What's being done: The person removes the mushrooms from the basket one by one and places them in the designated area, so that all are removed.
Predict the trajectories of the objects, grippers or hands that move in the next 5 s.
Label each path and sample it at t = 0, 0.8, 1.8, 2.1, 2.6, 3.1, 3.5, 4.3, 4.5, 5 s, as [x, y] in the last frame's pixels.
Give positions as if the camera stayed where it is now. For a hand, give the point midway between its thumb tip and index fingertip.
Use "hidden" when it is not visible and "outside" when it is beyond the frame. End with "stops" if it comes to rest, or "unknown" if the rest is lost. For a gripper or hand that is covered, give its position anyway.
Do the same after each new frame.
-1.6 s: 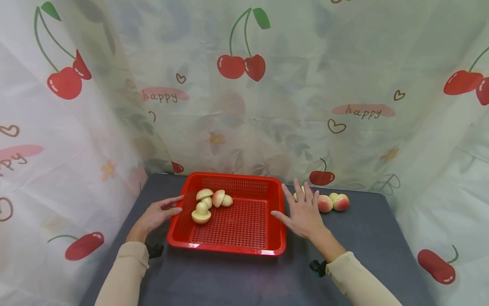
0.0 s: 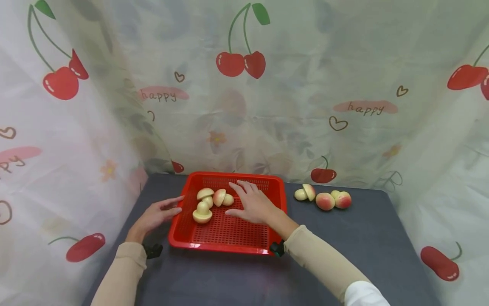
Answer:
cream toy mushroom with red-tinted cap: [222, 198] [222, 198] [224, 202] [225, 202] [222, 197] [223, 194] [225, 196] [241, 196] [246, 196] [258, 195]
right hand: [229, 196] [218, 194] [220, 200] [221, 199] [219, 195] [220, 193] [222, 195] [237, 195] [243, 194] [255, 192]

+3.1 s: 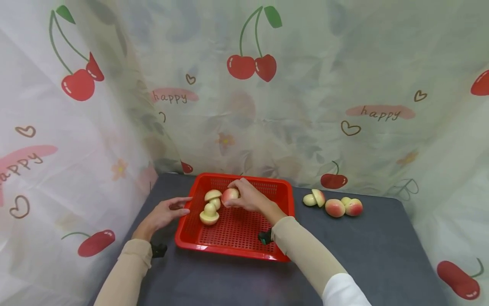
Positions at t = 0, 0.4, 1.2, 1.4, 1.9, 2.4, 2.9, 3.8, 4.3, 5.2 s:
cream toy mushroom with red-tinted cap: [231, 196] [232, 199] [249, 199] [253, 200] [266, 199] [285, 197] [304, 203] [343, 216] [357, 219] [354, 222]
right hand: [228, 195] [229, 197] [245, 198] [250, 197] [263, 196] [281, 194] [300, 199] [338, 210] [353, 213] [351, 214]

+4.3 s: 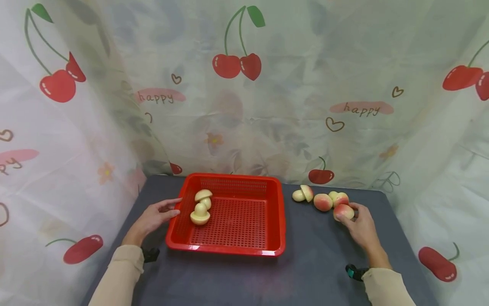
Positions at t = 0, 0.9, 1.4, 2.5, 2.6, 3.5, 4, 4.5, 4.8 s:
right hand: [340, 207] [338, 208] [339, 206] [299, 194] [295, 194] [269, 194] unknown

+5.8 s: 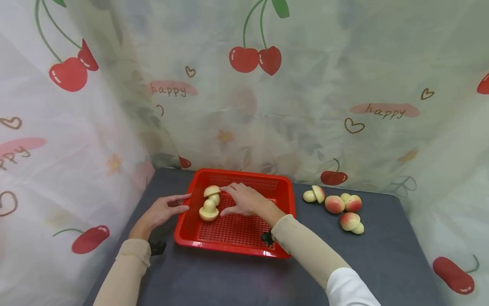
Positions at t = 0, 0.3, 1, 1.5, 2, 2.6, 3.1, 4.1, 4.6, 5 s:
cream toy mushroom with red-tinted cap: [209, 211] [209, 211] [208, 212] [208, 213] [213, 207] [220, 199] [232, 197] [275, 192] [300, 194] [312, 204]
right hand: [221, 199] [214, 201] [209, 203] [209, 205] [215, 199] [224, 193] [234, 192] [277, 189] [303, 192] [316, 203]

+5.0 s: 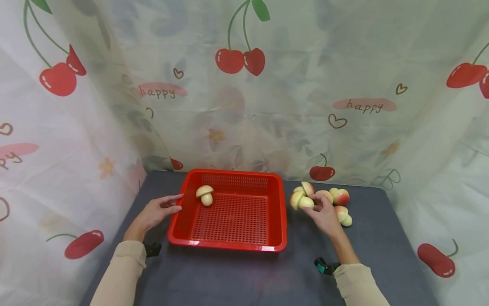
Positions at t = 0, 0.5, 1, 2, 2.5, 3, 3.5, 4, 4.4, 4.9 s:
cream toy mushroom with red-tinted cap: [301, 201] [308, 211] [310, 212] stops
right hand: [304, 199] [310, 210] [313, 212] [312, 213] [307, 206] [294, 199] [282, 196] [268, 194] unknown

